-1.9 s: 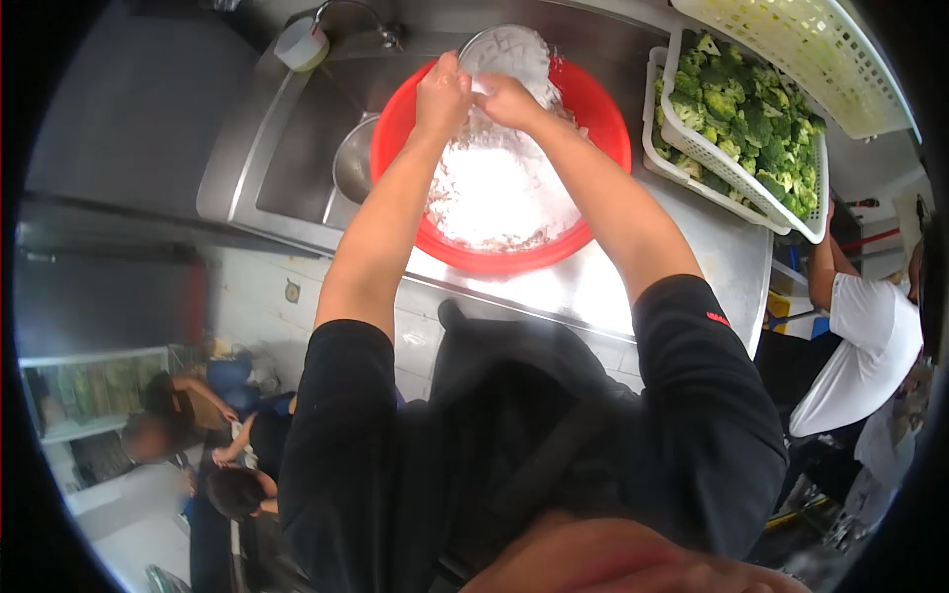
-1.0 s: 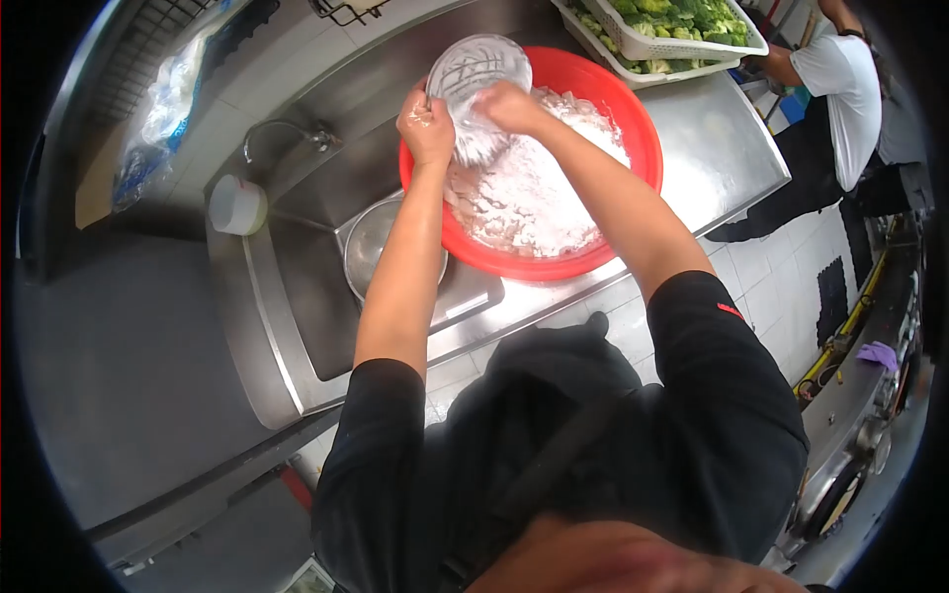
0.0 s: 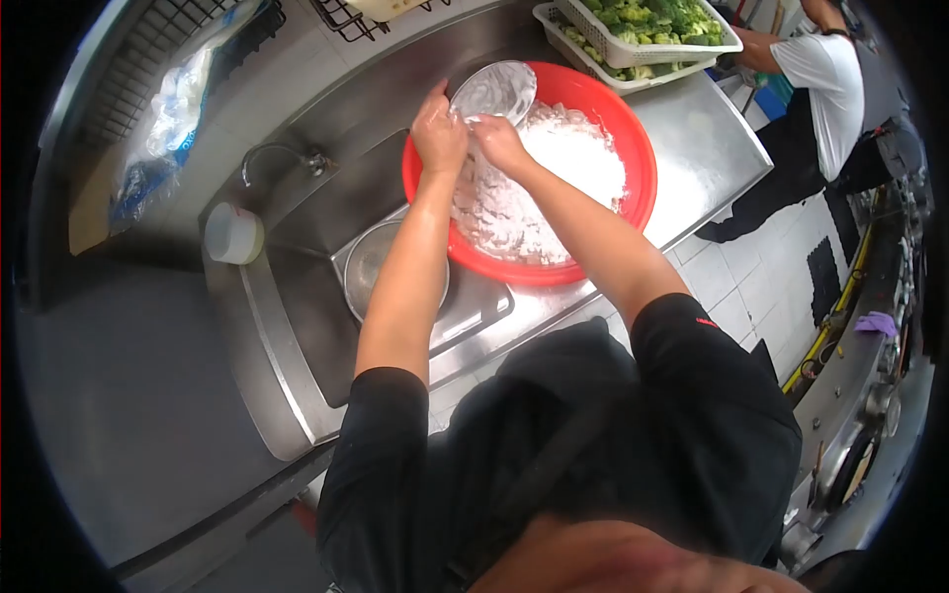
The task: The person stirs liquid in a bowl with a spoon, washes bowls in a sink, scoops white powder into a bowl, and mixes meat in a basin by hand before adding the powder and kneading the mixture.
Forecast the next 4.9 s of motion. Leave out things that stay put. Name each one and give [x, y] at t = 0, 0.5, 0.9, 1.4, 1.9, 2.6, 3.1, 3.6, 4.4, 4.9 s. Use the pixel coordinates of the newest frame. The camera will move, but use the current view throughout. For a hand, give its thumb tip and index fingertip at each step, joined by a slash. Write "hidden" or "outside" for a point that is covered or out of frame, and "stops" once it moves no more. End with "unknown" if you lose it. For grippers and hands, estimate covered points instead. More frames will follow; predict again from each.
small metal bowl: [494, 95] [490, 82] [491, 55] [536, 60] stops
powder-coated meat pieces: [537, 184] [537, 184] [537, 184] [530, 177] [522, 178] [521, 182] [525, 180] [526, 184] [529, 168] [514, 177]
left hand: [450, 107]/[446, 110] [447, 90]/[444, 85] [461, 72]/[461, 72] [504, 124]/[492, 143] [516, 180]/[507, 197] [470, 143]/[482, 153] [491, 133]/[467, 124] [495, 168]/[486, 184] [501, 143]/[506, 142] [488, 147]/[479, 158]
right hand: [476, 119]/[476, 110] [478, 116]/[474, 108] [586, 158]/[582, 149] [528, 121]/[515, 136] [548, 166]/[540, 178] [527, 112]/[514, 133] [506, 113]/[508, 112] [548, 133]/[542, 145] [554, 110]/[538, 122] [523, 121]/[511, 134]

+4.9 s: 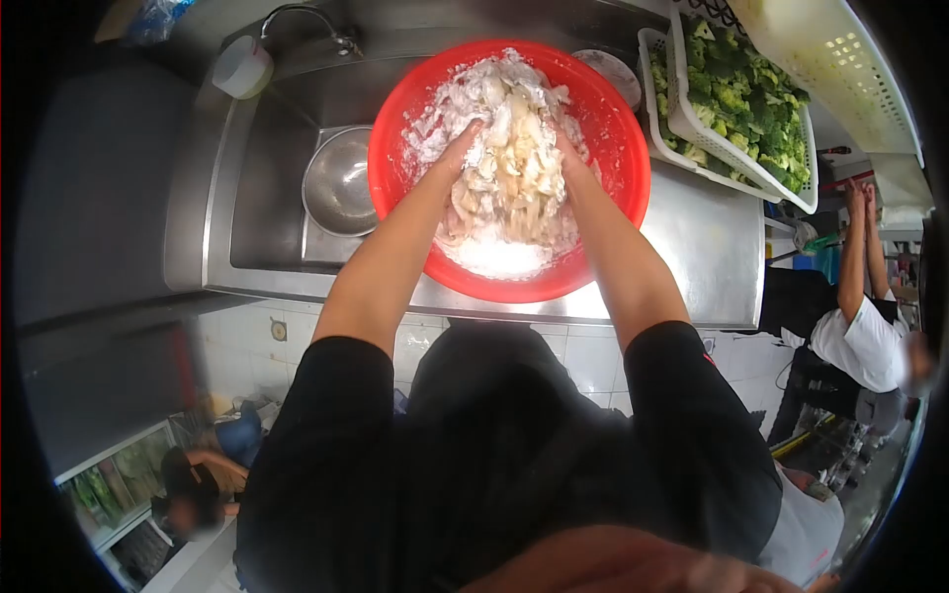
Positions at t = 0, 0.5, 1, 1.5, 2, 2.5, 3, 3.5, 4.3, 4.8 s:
powder-coated meat pieces: [504, 163] [508, 173] [509, 151] [509, 167] [512, 144] [504, 154] [509, 146] [506, 126] [497, 174] [502, 177]
left hand: [484, 123]/[478, 126] [466, 129]/[452, 131] [499, 73]/[498, 77] [495, 93]/[481, 102] [503, 123]/[507, 107] [500, 144]/[486, 121] [499, 62]/[501, 77] [512, 104]/[514, 86] [475, 215]/[488, 189] [507, 184]/[472, 136]
right hand: [543, 119]/[527, 123] [575, 125]/[571, 130] [535, 80]/[520, 87] [548, 103]/[545, 103] [550, 119]/[533, 103] [536, 138]/[530, 121] [545, 100]/[541, 95] [541, 107]/[521, 75] [504, 122]/[480, 118] [524, 122]/[523, 126]

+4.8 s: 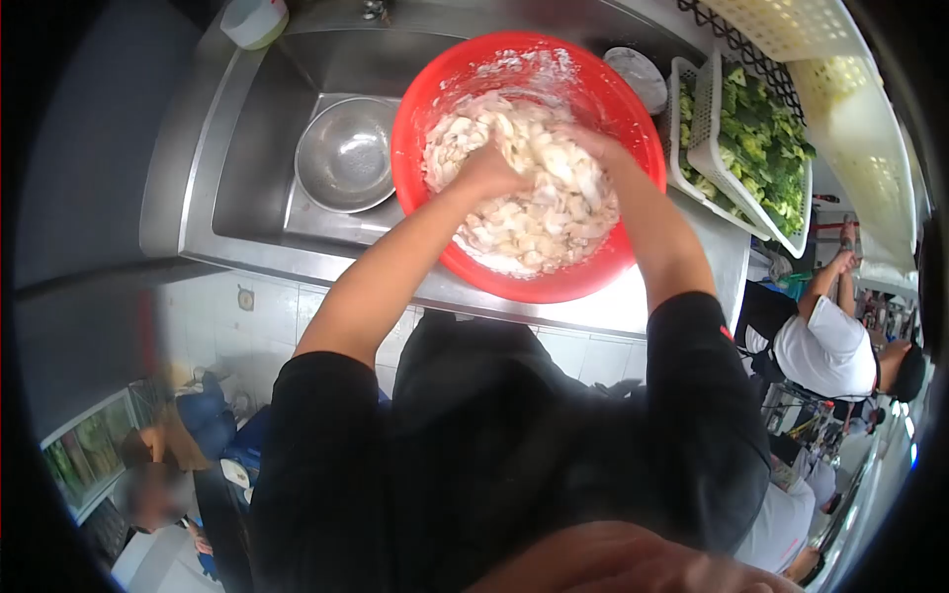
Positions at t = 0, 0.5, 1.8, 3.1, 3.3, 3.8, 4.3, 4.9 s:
left hand: [532, 193]/[500, 135] [517, 166]/[511, 162] [518, 162]/[519, 135] [565, 192]/[558, 156] [556, 167]/[546, 150] [513, 153]/[494, 140] [520, 193]/[510, 196] [522, 147]/[519, 101]
right hand: [551, 129]/[546, 131] [549, 216]/[546, 193] [543, 197]/[528, 176] [564, 204]/[549, 186] [558, 195]/[553, 181] [574, 185]/[570, 164] [520, 240]/[516, 239] [543, 249]/[540, 225]

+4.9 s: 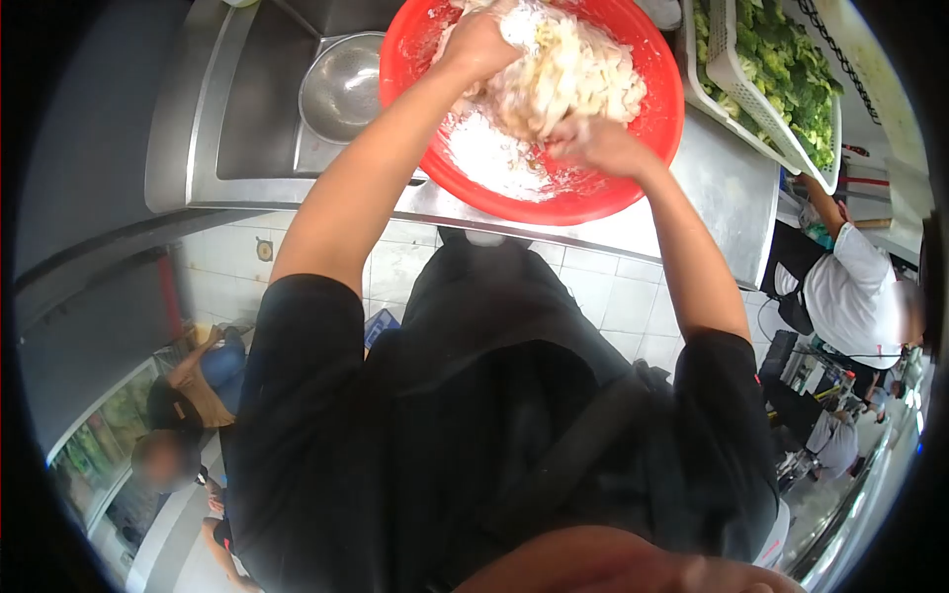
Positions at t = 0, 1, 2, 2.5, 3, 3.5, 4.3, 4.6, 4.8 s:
powder-coated meat pieces: [546, 82] [530, 93] [533, 94] [544, 94] [533, 87] [540, 87] [550, 83] [537, 95] [529, 92]
left hand: [522, 49]/[515, 6] [504, 77]/[509, 40] [503, 176]/[499, 159] [520, 49]/[504, 26] [497, 58]/[520, 65] [527, 72]/[530, 51] [526, 22]/[536, 23] [493, 96]/[493, 77] [487, 125]/[481, 120]
right hand: [553, 152]/[549, 130] [542, 107]/[530, 127] [520, 185]/[514, 184] [588, 89]/[606, 78] [561, 83]/[541, 89] [583, 84]/[594, 75] [600, 72]/[584, 70] [538, 155]/[547, 153] [518, 112]/[529, 113]

